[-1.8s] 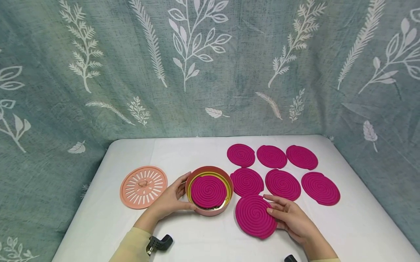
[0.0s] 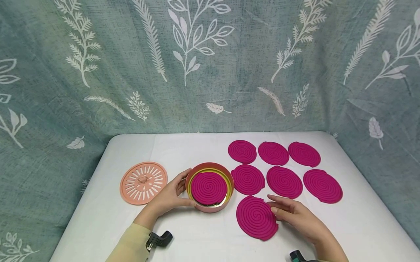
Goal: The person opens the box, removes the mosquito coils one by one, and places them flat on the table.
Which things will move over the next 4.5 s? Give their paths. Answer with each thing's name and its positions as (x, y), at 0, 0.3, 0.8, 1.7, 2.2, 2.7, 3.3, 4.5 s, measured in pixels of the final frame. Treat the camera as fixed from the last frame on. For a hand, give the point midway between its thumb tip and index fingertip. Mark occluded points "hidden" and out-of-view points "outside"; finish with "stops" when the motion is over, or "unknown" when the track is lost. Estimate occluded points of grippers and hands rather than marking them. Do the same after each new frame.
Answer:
right hand: (273, 200) (274, 200) (276, 199) (280, 183) (262, 168) (243, 162) (225, 165) (206, 172)

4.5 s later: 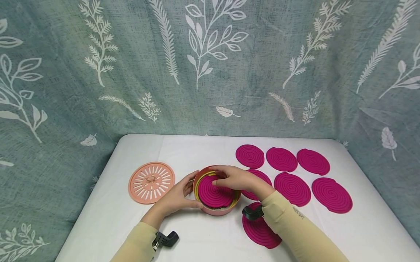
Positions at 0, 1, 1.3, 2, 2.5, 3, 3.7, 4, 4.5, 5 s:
magenta mosquito coil: (216, 191) (216, 194) (216, 194) (215, 193) (216, 193) (216, 192) (217, 191) (217, 191) (217, 186) (218, 182)
right hand: (214, 175) (214, 175) (214, 175) (217, 171) (218, 170) (221, 171) (223, 175) (224, 175) (225, 170) (229, 167)

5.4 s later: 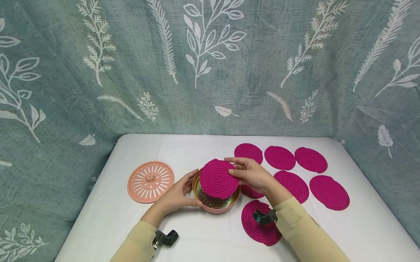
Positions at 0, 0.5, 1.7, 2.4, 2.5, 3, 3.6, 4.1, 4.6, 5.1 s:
magenta mosquito coil: (219, 179) (223, 177) (252, 182) (274, 195) (277, 198) (291, 209) (306, 223) (309, 227) stops
right hand: (231, 164) (235, 162) (267, 170) (288, 183) (291, 186) (304, 197) (319, 211) (322, 215) (321, 216) (326, 218)

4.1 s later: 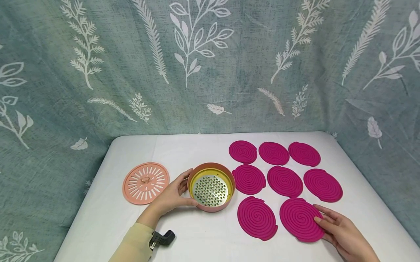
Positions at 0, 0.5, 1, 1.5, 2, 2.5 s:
right hand: (315, 208) (315, 209) (319, 210) (322, 211) (324, 212) unknown

